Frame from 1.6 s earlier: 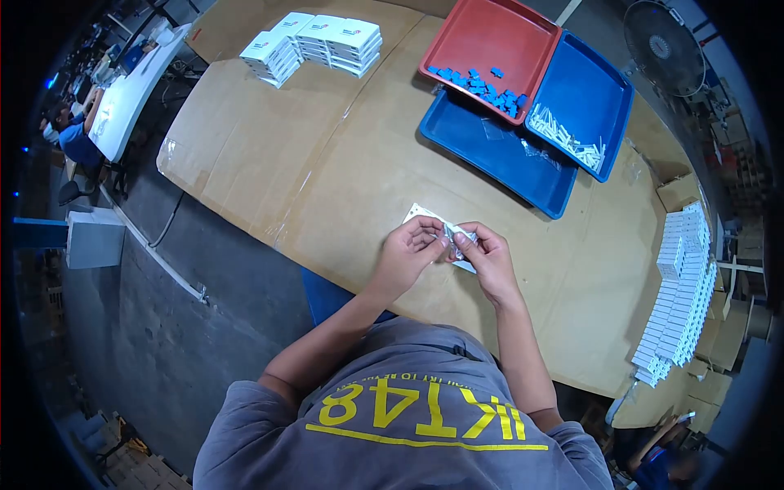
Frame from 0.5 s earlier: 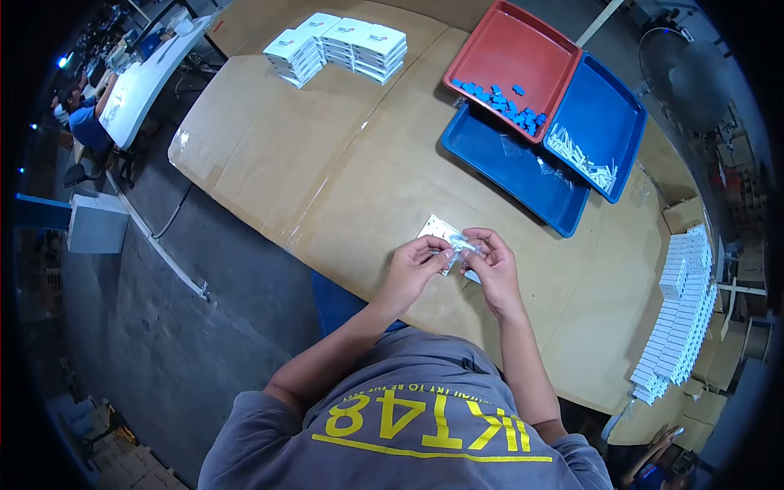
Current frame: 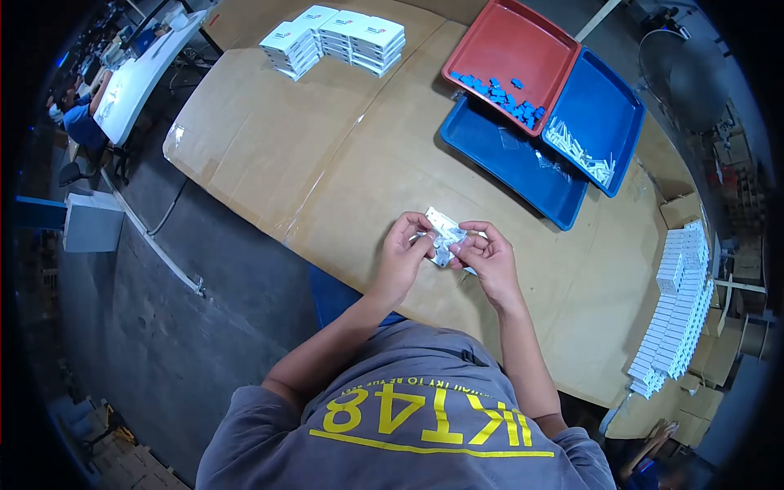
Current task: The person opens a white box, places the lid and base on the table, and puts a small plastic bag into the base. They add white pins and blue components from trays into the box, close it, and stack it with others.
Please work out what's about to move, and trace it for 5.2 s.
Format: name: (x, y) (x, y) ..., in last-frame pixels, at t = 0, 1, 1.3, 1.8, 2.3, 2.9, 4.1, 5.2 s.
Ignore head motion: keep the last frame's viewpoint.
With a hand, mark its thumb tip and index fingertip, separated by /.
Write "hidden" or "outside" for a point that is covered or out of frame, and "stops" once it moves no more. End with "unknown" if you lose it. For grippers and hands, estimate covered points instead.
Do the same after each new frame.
left hand: (433, 235)/(429, 227) (441, 244)/(444, 231) (439, 243)/(444, 228) (434, 242)/(436, 230) (428, 238)/(430, 232) (422, 258)/(429, 244) (420, 257)/(438, 244) (430, 252)/(436, 209)
right hand: (456, 246)/(460, 227) (460, 247)/(460, 230) (458, 248)/(460, 230) (455, 245)/(458, 233) (446, 251)/(452, 246) (447, 255)/(448, 253) (543, 116)/(548, 107) (594, 198)/(569, 168)

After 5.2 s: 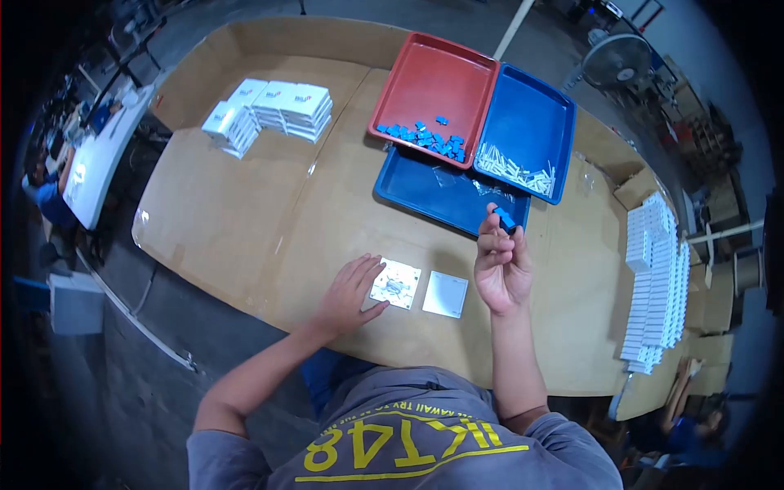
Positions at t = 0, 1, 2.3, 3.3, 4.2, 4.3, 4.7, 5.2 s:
small clear plastic bag: (396, 287) (396, 287) (396, 287) (396, 287) (396, 287) (396, 287) (396, 287) (368, 276)
white box base: (396, 283) (395, 283) (396, 284) (394, 284) (390, 284) (389, 282) (389, 268) (370, 273)
small blue component: (503, 219) (417, 264) (409, 250) (381, 263) (376, 268) (379, 267) (383, 250) (377, 266)
left hand: (386, 303)/(382, 264) (382, 302)/(382, 268) (382, 304)/(375, 258) (384, 305)/(372, 256) (385, 305)/(372, 257) (384, 304)/(373, 257) (377, 299)/(364, 252) (368, 290)/(343, 246)
right hand: (520, 224)/(488, 203) (415, 265)/(417, 252) (421, 251)/(406, 241) (386, 272)/(386, 254) (381, 277)/(382, 260) (382, 285)/(383, 265) (445, 291)/(442, 266) (463, 305)/(461, 299)

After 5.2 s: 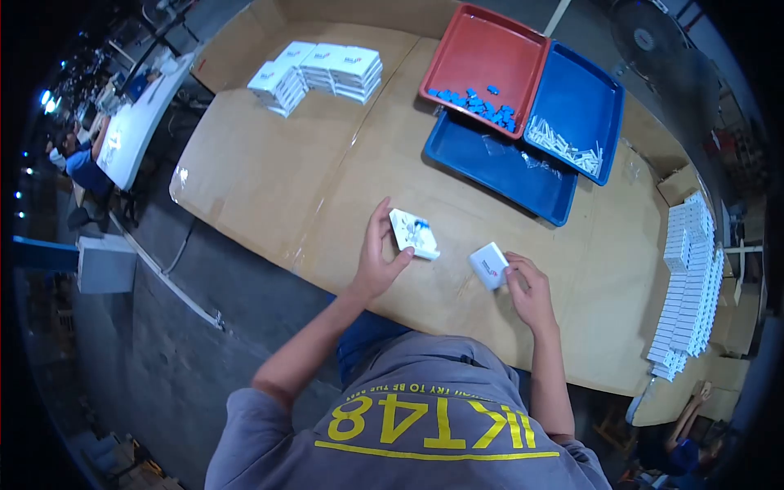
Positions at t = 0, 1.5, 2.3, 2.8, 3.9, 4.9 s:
small clear plastic bag: (413, 234) (465, 283) (467, 274) (475, 271) hidden (494, 268)
white box base: (414, 234) (455, 270) (459, 267) (463, 264) (459, 268) (477, 267)
white box lid: (490, 265) (482, 261) (469, 255) (477, 251) (493, 267) (513, 247)
small blue component: (423, 224) (476, 286) (478, 283) (482, 279) hidden (499, 289)
left hand: (412, 248)/(389, 202) (423, 240)/(468, 240) (434, 237)/(470, 237) (443, 233)/(475, 235) (443, 227)/(483, 227) (454, 228)/(493, 231)
right hand: (506, 274)/(504, 268) (479, 258)/(454, 234) (466, 253)/(447, 237) (463, 248)/(450, 239) (468, 309)/(465, 242) (496, 258)/(478, 227)

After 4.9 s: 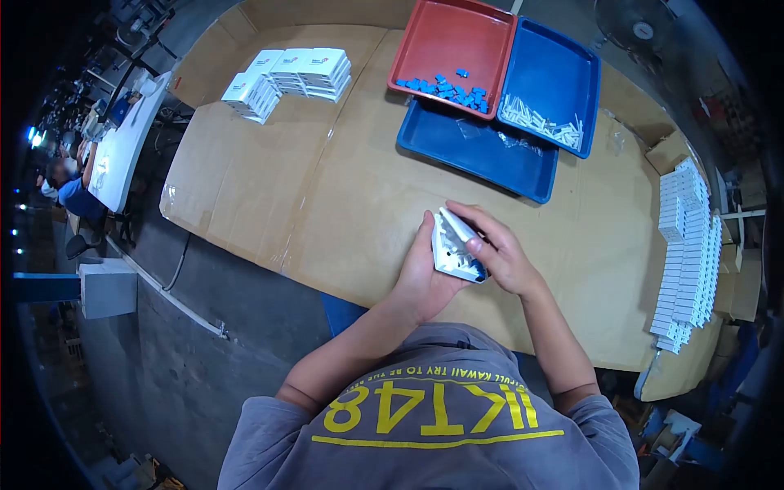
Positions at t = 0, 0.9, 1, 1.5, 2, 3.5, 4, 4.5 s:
white box base: (454, 252) (453, 258) (450, 257) (441, 258) (435, 255) (463, 248) (463, 248) (455, 232)
white box lid: (462, 228) (460, 235) (457, 234) (450, 239) (448, 246) (465, 262) (464, 262) (457, 230)
small blue component: (480, 272) (472, 274) (468, 273) (460, 275) hidden hidden hidden hidden
left hand: (427, 215)/(468, 214) (430, 219)/(469, 222) (426, 218)/(465, 221) (415, 213)/(453, 218) (417, 216)/(454, 215) (465, 263)/(473, 235) (464, 261)/(470, 237) (439, 221)/(438, 197)
right hand: (468, 241)/(449, 212) (461, 252)/(445, 220) (458, 252)/(442, 220) (446, 260)/(433, 220) (443, 268)/(430, 221) (479, 265)/(486, 238) (475, 263)/(484, 240) (463, 251)/(472, 228)

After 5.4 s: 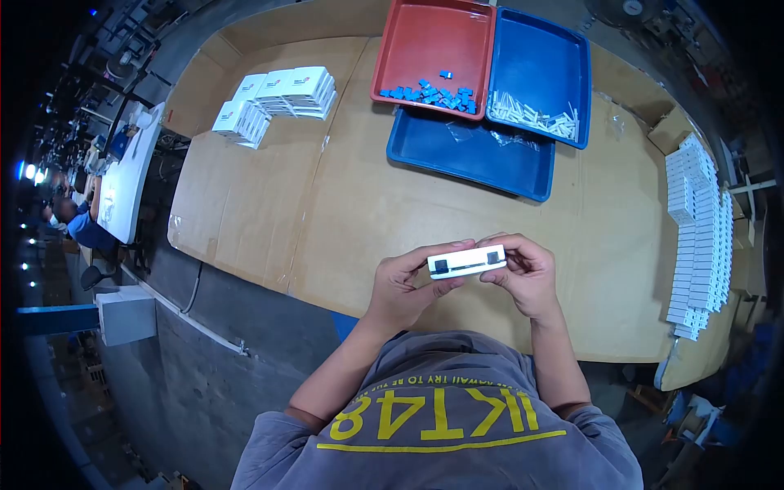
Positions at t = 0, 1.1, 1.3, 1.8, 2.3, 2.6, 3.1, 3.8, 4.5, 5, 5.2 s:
white box base: (467, 263) (460, 264) (460, 274) (454, 258) (456, 278) (461, 250) (451, 253) (548, 251) (688, 349) (713, 327) (711, 316)
white box lid: (468, 269) (460, 271) (460, 280) (455, 270) (458, 286) (479, 277) (512, 263) (549, 246) (690, 348) (715, 326) (712, 315)
left hand: (460, 282)/(462, 247) (459, 279)/(457, 258) (457, 285)/(458, 261) (452, 274)/(449, 254) (440, 256)/(465, 276) (444, 250)/(451, 245) (443, 248)/(446, 245) (449, 267)/(446, 246) (562, 322)/(570, 302) (595, 353)/(612, 325) (595, 354)/(611, 324)
right hand: (481, 279)/(484, 246) (468, 285)/(470, 256) (470, 290)/(473, 269) (467, 269)/(468, 254) (482, 277)/(475, 240) (474, 258)/(472, 241) (464, 256)/(471, 242) (558, 259)/(548, 232) (684, 362)/(688, 356) (720, 333)/(717, 331) (720, 318)/(716, 317)

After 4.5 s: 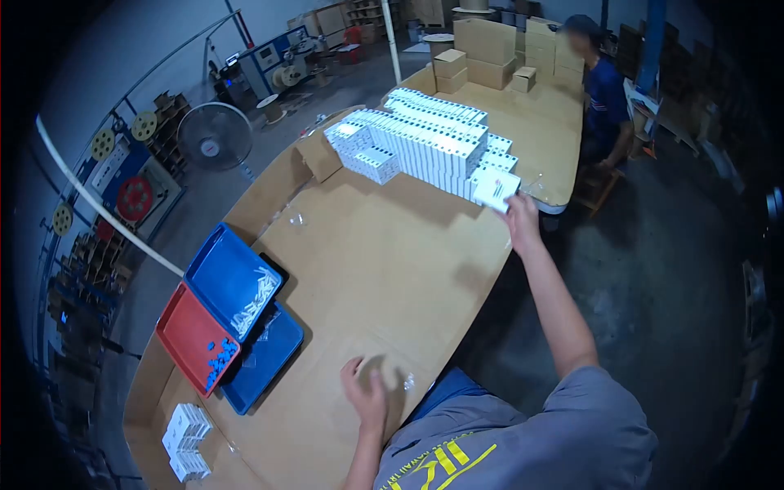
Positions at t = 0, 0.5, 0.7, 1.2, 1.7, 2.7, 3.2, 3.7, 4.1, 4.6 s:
white box base: (495, 191) (506, 132) (496, 134) hidden hidden hidden hidden hidden hidden hidden
white box lid: (495, 187) (506, 130) (496, 132) hidden hidden hidden hidden hidden hidden hidden
left hand: (376, 371)/(362, 359) (446, 329)/(423, 306) (447, 328)/(423, 306) (446, 327)/(423, 306) (444, 327)/(421, 307) (275, 435)/(271, 433) (232, 483)/(229, 484) stops
right hand: (507, 198)/(506, 189) (513, 122)/(513, 125) (499, 122)/(500, 125) (485, 122)/(485, 128) (500, 129)/(501, 129) (361, 364)/(355, 365) (205, 434)/(205, 428) (164, 445)/(161, 436) (183, 477)/(166, 460) (181, 483)/(155, 469)

